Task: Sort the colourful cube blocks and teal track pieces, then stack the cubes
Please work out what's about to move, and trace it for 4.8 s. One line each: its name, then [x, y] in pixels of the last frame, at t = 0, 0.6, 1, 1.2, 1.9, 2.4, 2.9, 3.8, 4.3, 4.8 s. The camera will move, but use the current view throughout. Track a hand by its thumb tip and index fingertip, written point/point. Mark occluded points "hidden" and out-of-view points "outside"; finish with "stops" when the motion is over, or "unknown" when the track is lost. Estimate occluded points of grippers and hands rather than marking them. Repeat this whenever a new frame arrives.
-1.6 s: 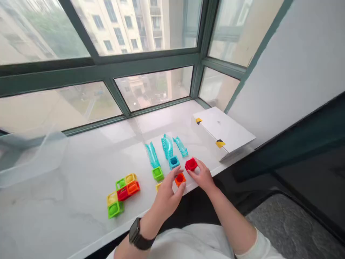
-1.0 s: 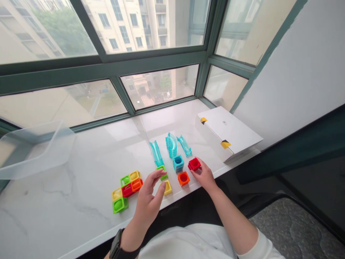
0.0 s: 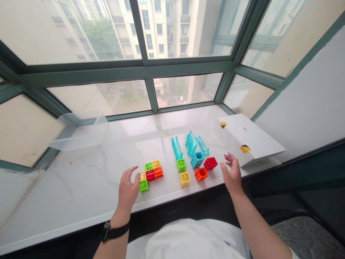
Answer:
green cube block: [144, 186] [144, 186] [145, 190] [145, 191] [166, 171] [168, 175] [165, 179] [175, 170] [182, 164] [181, 161]
left hand: [139, 173]/[138, 168] [145, 172]/[145, 165] [151, 172]/[150, 164] [151, 172]/[150, 164] [152, 171]/[154, 165] [164, 179]/[163, 169] [165, 177]/[161, 173] [165, 176]/[166, 163] [177, 170]/[179, 159] [177, 167]/[178, 156]
right hand: [222, 163]/[228, 153] [148, 196]/[144, 187] [148, 195]/[147, 191] [149, 193]/[149, 192] [173, 175]/[172, 174] [175, 183]/[174, 180] [175, 187]/[170, 177] [182, 176]/[179, 163] [188, 168]/[183, 155] [189, 168]/[181, 158]

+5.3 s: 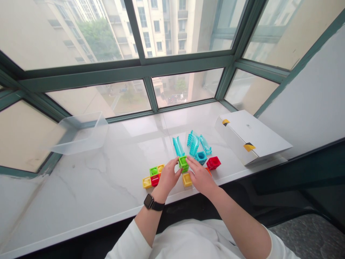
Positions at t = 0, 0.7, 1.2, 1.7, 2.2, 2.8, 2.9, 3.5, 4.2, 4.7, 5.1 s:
orange cube block: [163, 178] [163, 178] [163, 178] [163, 178] [164, 178] [164, 179] [164, 180] [165, 182] [164, 184] [172, 180] [173, 182]
left hand: [181, 169]/[181, 158] [179, 170]/[178, 157] [155, 172]/[156, 167] [155, 174]/[156, 169] [159, 173]/[156, 170] [159, 173]/[157, 171] [159, 173]/[157, 170] [159, 173]/[157, 170] [158, 173]/[157, 170] [158, 173]/[157, 169] [156, 176]/[159, 171]
right hand: [191, 171]/[183, 159] [190, 172]/[184, 159] [187, 174]/[180, 165] [166, 197]/[163, 183] [167, 195]/[165, 181] [167, 192]/[166, 182] [167, 191]/[166, 183] [169, 190]/[167, 184] [170, 188]/[171, 186] [175, 184]/[179, 181] [176, 186]/[179, 177]

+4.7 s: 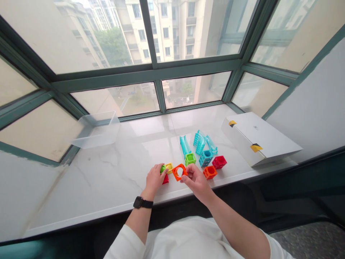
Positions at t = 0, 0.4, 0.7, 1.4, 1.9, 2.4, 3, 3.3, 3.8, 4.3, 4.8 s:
orange cube block: [180, 172] [181, 173] [177, 173] [182, 181] [182, 179] [194, 174] [214, 169] [220, 169] [218, 169] [213, 168] [212, 169]
left hand: [165, 169]/[164, 165] [164, 169]/[167, 165] [175, 179]/[172, 168] [180, 188]/[180, 179] [182, 188]/[175, 174] [195, 179]/[189, 168] [211, 179]/[208, 165] [209, 177]/[209, 165] [208, 175]/[210, 164] [206, 175]/[207, 163] [206, 176]/[206, 165]
right hand: [182, 176]/[186, 174] [184, 177]/[187, 170] [180, 180]/[181, 166] [182, 181]/[178, 177] [187, 181]/[185, 170] [194, 181]/[197, 164] [210, 175]/[215, 162] [216, 174]/[221, 162] [215, 174]/[220, 162] [211, 173]/[215, 162] [210, 173]/[214, 162]

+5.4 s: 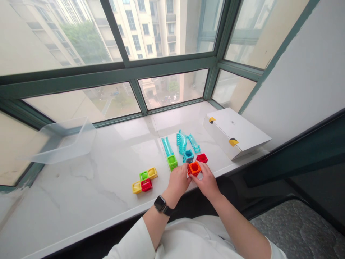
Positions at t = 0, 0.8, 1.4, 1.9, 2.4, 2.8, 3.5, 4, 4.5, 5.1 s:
orange cube block: [195, 168] [193, 170] [185, 175] stops
yellow cube block: [137, 188] [137, 188] [137, 188] [137, 188] [137, 188] [138, 188] [126, 190] [128, 187] [150, 192] [157, 196]
left hand: [188, 177]/[189, 169] [178, 183]/[178, 174] [135, 186]/[134, 181] [136, 188]/[134, 182] [137, 190]/[135, 182] [137, 192]/[137, 181] [126, 194]/[121, 186] [127, 192]/[128, 183] [158, 193]/[159, 183] [162, 192]/[169, 194]
right hand: [193, 173]/[196, 161] [193, 174]/[196, 161] [196, 170]/[198, 158] [187, 155]/[188, 150] [187, 152]/[187, 147] [146, 193]/[140, 185] [146, 191]/[143, 179] [142, 196]/[137, 178] [158, 193]/[153, 182] [162, 202]/[159, 181]

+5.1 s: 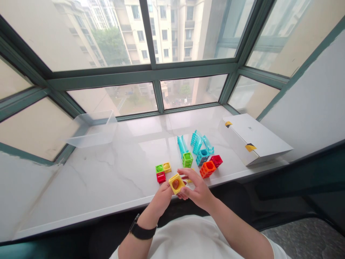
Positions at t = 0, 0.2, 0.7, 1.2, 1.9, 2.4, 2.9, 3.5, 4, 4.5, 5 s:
yellow cube block: [176, 184] [177, 185] [189, 171] [197, 167] [193, 171] stops
left hand: [181, 182]/[185, 186] [181, 183]/[187, 187] [186, 184]/[183, 169] [191, 182]/[187, 167] [190, 181]/[188, 168] [189, 180]/[187, 167] [190, 180]/[188, 169] [190, 178]/[188, 168] [190, 180]/[186, 168] [153, 174]/[156, 170] [158, 176]/[162, 169]
right hand: [182, 189]/[178, 172] [181, 192]/[178, 174] [189, 175]/[192, 163] [200, 172]/[198, 160] [199, 174]/[195, 166] [196, 173]/[193, 166] [196, 173]/[193, 166] [199, 172]/[196, 162] [209, 168]/[206, 161] [189, 185]/[181, 183] [164, 189]/[161, 181]

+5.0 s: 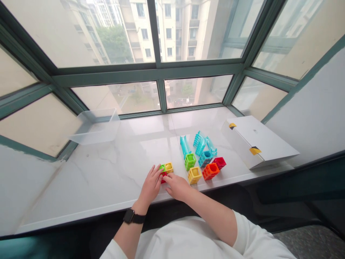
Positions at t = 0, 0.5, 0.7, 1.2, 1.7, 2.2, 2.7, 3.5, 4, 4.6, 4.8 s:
red cube block: [164, 177] [166, 184] [167, 184] [174, 174] [176, 175] [174, 176] [180, 182] [198, 171] [221, 164] [222, 151] [224, 151]
left hand: [160, 177]/[164, 169] [165, 179]/[168, 170] [164, 179]/[167, 170] [159, 180]/[165, 170] [173, 181]/[170, 166] [173, 185]/[170, 168] [180, 192]/[176, 178] [196, 176]/[192, 168] [222, 173]/[217, 161] [221, 155]/[220, 149] [223, 156]/[220, 150]
right hand: [166, 189]/[163, 182] [167, 186]/[166, 185] [170, 187]/[169, 187] [177, 182]/[179, 178] [179, 183]/[179, 179] [178, 182]/[177, 182] [178, 181]/[182, 188] [198, 178]/[201, 163] [219, 171]/[225, 158] [223, 166]/[227, 156] [215, 168]/[223, 157]

